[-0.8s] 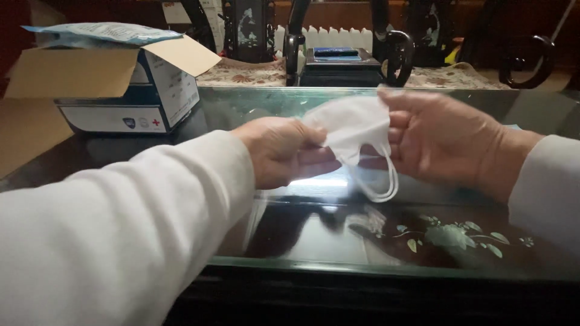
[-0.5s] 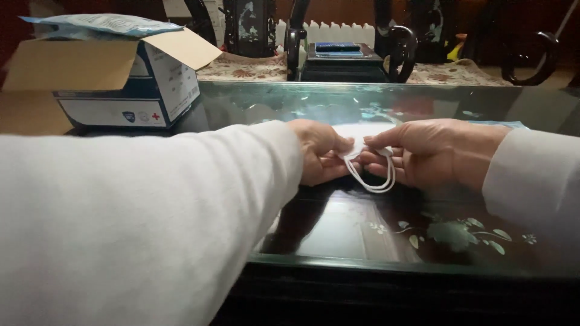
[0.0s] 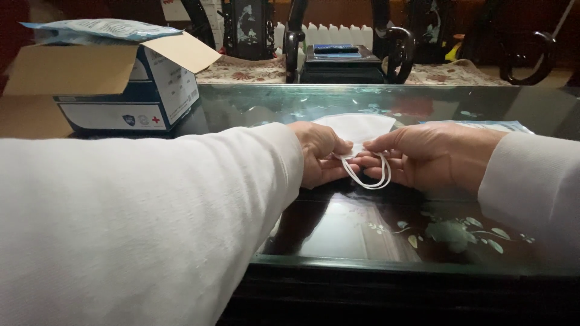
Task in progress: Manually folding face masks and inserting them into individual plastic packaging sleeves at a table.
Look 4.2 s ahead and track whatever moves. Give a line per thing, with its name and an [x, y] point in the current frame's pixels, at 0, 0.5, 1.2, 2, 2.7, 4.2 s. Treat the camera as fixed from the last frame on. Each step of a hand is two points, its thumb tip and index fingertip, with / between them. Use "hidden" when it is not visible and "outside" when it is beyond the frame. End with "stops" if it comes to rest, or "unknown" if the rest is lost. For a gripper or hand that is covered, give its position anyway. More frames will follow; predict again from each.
white folded face mask: [356, 129] [360, 132] [360, 155] [381, 157] [349, 158] hidden
blue and white plastic packaging sleeve: [480, 127] [480, 127] [480, 127] [404, 145] [404, 161] [378, 164]
left hand: [351, 150]/[354, 152] [345, 151]/[353, 149] [349, 142]/[348, 142] [378, 150]/[370, 152] [354, 162]/[366, 150] [347, 151]/[318, 139]
right hand: [363, 151]/[361, 156] [391, 126]/[363, 152] [446, 128]/[470, 125] [410, 138]/[409, 151] [355, 146]/[359, 157] [367, 155]/[369, 135]

